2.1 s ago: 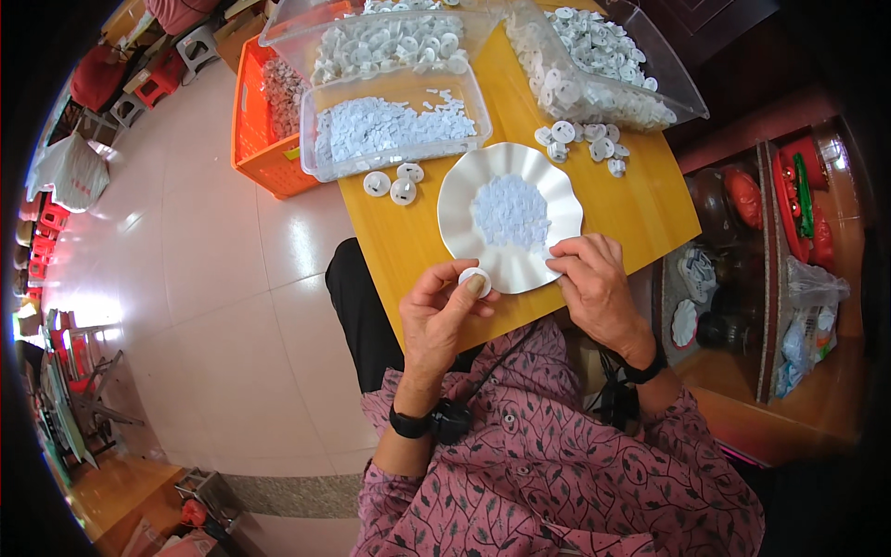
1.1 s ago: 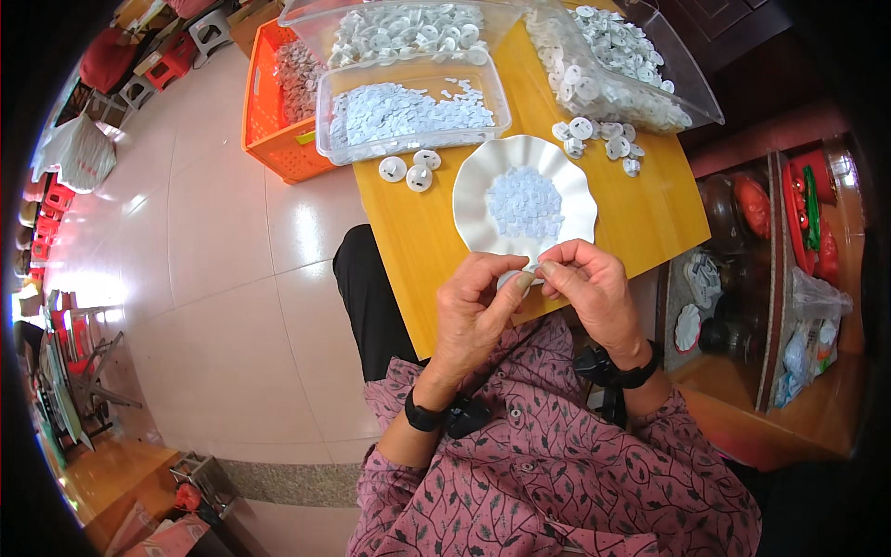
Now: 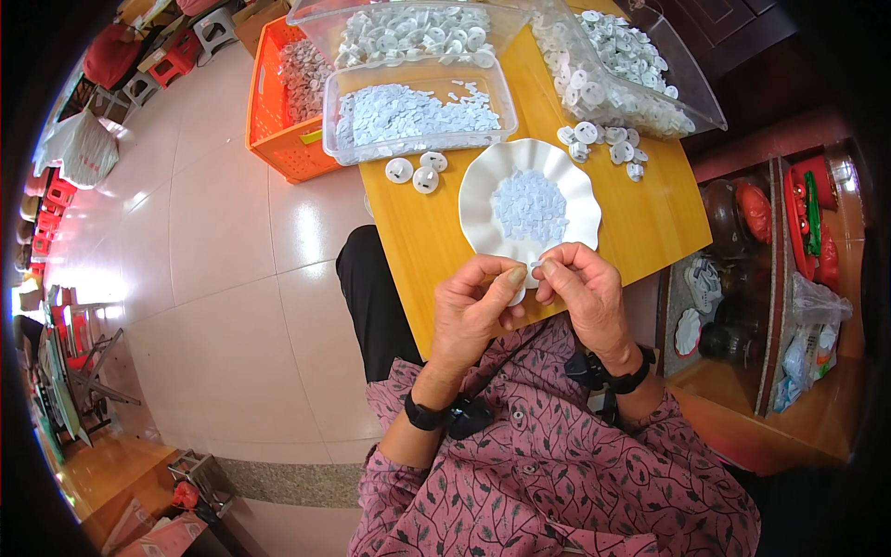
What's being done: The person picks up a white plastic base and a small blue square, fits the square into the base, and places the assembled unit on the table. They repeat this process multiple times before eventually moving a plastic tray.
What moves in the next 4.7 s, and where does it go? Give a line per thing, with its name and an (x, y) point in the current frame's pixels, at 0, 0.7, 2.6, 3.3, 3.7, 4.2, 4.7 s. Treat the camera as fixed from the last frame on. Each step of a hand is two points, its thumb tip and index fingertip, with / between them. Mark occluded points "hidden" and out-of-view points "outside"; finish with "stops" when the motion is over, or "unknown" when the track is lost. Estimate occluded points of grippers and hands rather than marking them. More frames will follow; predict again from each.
white round plastic base: (515, 292) (516, 268) (514, 272) (508, 275) (506, 273) (501, 273) hidden
left hand: (513, 274)/(519, 272) (512, 282)/(513, 243) (518, 296)/(507, 253) (516, 299)/(506, 259) (512, 296)/(502, 255) (509, 294)/(500, 259) (414, 19)/(429, 23)
right hand: (549, 264)/(542, 267) (551, 265)/(555, 260) (533, 280)/(539, 274) (526, 280)/(530, 274) (524, 278)/(531, 273) (517, 282)/(519, 272) (554, 269)/(557, 260)

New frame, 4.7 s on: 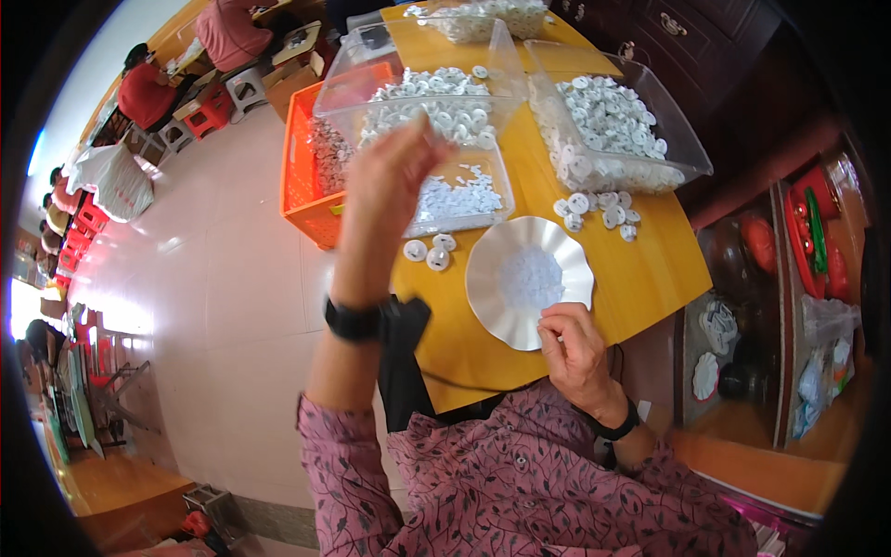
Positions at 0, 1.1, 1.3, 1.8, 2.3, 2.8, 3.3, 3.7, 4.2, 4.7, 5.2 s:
shallow clear tray of blue squares: (457, 192) (431, 192) (431, 186) (547, 256) (552, 276) (241, 366) (298, 308) (344, 306) (369, 311) stops
large clear bin of white plastic parts: (423, 86) (423, 86) (423, 86) (423, 86) (423, 86) (423, 86) (423, 86) (423, 86) (423, 86) (421, 99) (438, 129)
left hand: (410, 125)/(424, 124) (359, 216)/(372, 218) (351, 219)/(360, 221) (394, 259)/(404, 252) (459, 271)/(469, 268) (292, 367)/(303, 357) (327, 350)/(327, 347) (376, 348)/(369, 343) (345, 317)/(349, 316) (380, 124)/(373, 108) (398, 190)/(396, 181)
right hand: (546, 332)/(547, 323) (578, 294)/(590, 274) (578, 292)/(589, 273) (602, 322)/(609, 283) (637, 322)/(627, 301) (486, 359)/(492, 312) (502, 366)/(500, 347) (506, 363)/(503, 346) (491, 368)/(487, 352) (501, 384)/(500, 370) (571, 342)/(572, 331)

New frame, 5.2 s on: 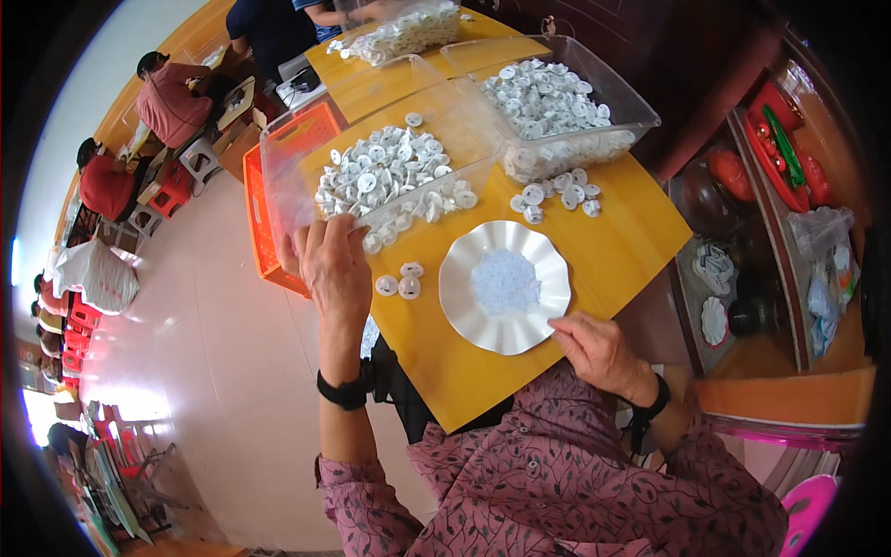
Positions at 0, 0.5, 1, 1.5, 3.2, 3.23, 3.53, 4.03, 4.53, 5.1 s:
large clear bin of white plastic parts: (386, 156) (386, 173) (389, 182) stops
white round plastic base: (592, 207) (592, 208) (599, 241) (533, 359) (491, 354) (491, 355) (492, 352) (506, 345) stops
small pale blue square: hidden hidden hidden hidden hidden hidden (561, 326) (526, 338) (527, 332) hidden
left hand: (357, 230)/(352, 222) (361, 265)/(351, 243) (519, 354)/(515, 343) (547, 376)/(537, 338) (506, 366)/(490, 336) (506, 365)/(488, 335) (503, 364)/(485, 336) (521, 356)/(501, 328) (518, 358)/(503, 319) (519, 363)/(502, 328)
right hand: (562, 334)/(559, 323) (605, 219)/(601, 201) (603, 240)/(607, 237) (549, 347)/(538, 357) (573, 326)/(559, 317) (573, 326)/(561, 317) (568, 331)/(566, 325) (536, 338)/(532, 333) (537, 335)/(532, 334) (533, 345)/(534, 341)

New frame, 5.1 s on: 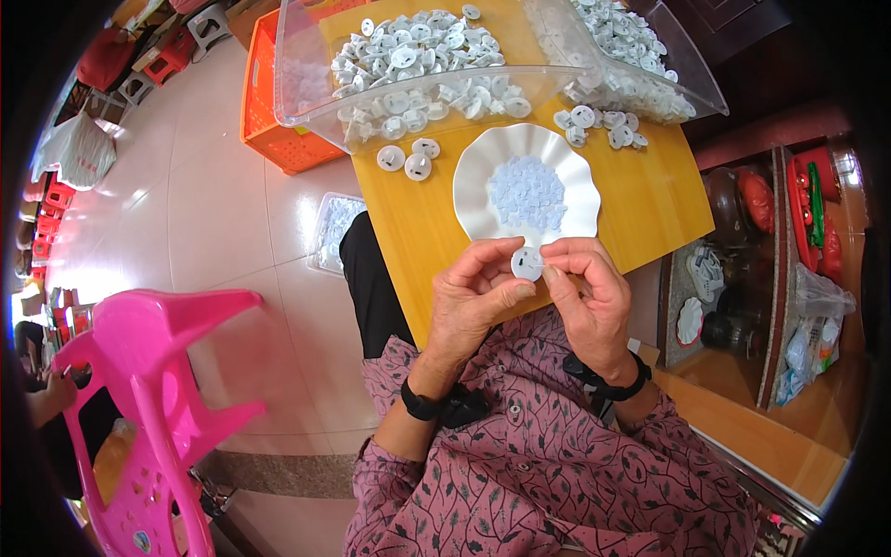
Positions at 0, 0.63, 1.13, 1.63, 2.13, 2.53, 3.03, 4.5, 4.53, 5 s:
white round plastic base: (526, 263) (527, 264) (527, 267) (521, 265) (519, 269) (511, 263) (441, 129) hidden hidden hidden
small pale blue square: hidden hidden hidden hidden hidden hidden hidden (578, 252) (577, 253) (556, 256)
left hand: (528, 288)/(518, 242) (530, 290)/(519, 247) (531, 292)/(521, 249) (526, 290)/(515, 247) (528, 293)/(517, 250) (519, 284)/(507, 244) (449, 132)/(441, 119) (518, 262)/(514, 255) (520, 264)/(516, 257) (546, 264)/(546, 258)
right hand: (551, 271)/(554, 266) (544, 272)/(550, 268) (540, 275)/(547, 268) (539, 272)/(546, 263) (538, 270)/(541, 266) (542, 280)/(530, 263) (589, 248)/(584, 229) (583, 259)/(589, 253) (582, 258)/(589, 252) (568, 255)/(560, 254)

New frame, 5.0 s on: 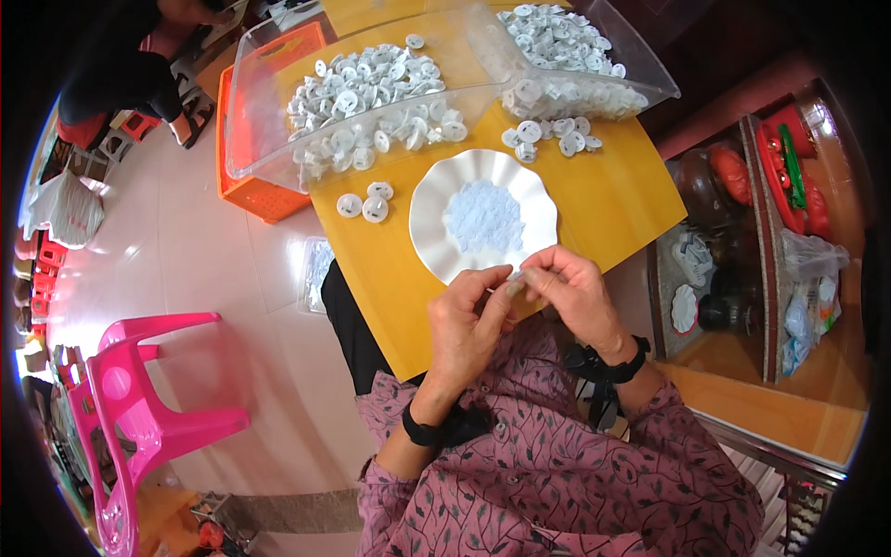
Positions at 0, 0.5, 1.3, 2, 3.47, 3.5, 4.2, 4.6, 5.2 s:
white round plastic base: hidden hidden (563, 222) (573, 227) hidden hidden hidden (473, 287) (481, 277)
left hand: (508, 285)/(509, 278) (509, 286)/(509, 286) (504, 283)/(504, 286) (494, 272)/(504, 270) (502, 284)/(507, 274) (502, 285)/(507, 276) (483, 272)/(493, 271) (463, 271)/(483, 252) (490, 294)/(479, 242)
right hand: (529, 272)/(523, 272) (596, 181)/(579, 141) (568, 234)/(567, 214) (575, 243)/(585, 232) (520, 281)/(520, 250) (519, 281)/(520, 248) (507, 284)/(505, 275) (521, 269)/(521, 269) (513, 280)/(516, 275)

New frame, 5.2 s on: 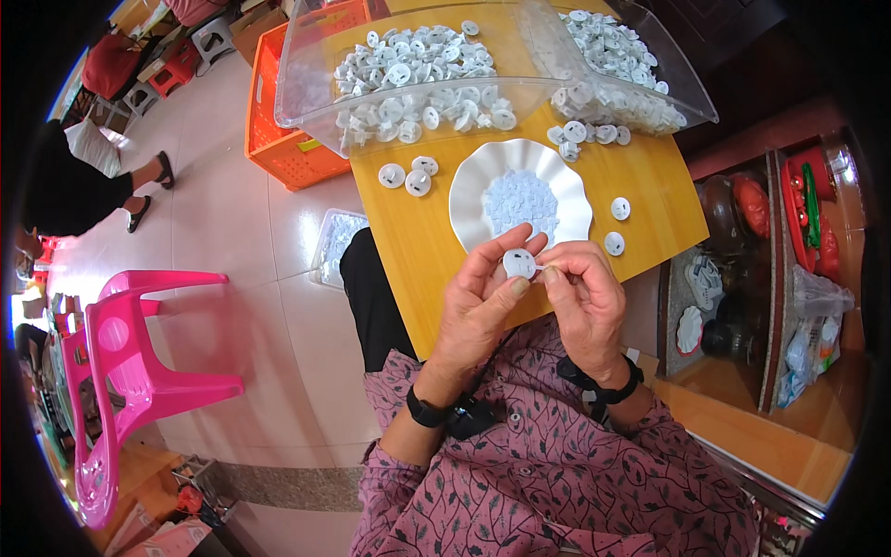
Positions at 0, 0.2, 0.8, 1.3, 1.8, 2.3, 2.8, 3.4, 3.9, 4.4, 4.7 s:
left hand: (527, 281)/(521, 229) (524, 288)/(517, 236) (518, 287)/(515, 238) (519, 290)/(513, 237) (523, 293)/(516, 243) (526, 293)/(519, 246) (525, 292)/(516, 246) (525, 292)/(518, 247) (525, 295)/(515, 252) (517, 288)/(506, 243) (516, 281)/(504, 238)
right hand: (550, 271)/(553, 266) (549, 274)/(553, 267) (543, 273)/(551, 269) (541, 274)/(548, 271) (541, 274)/(548, 270) (541, 276)/(548, 273) (536, 276)/(545, 270) (538, 274)/(545, 268) (535, 276)/(539, 269) (540, 281)/(529, 263) (538, 280)/(528, 260)

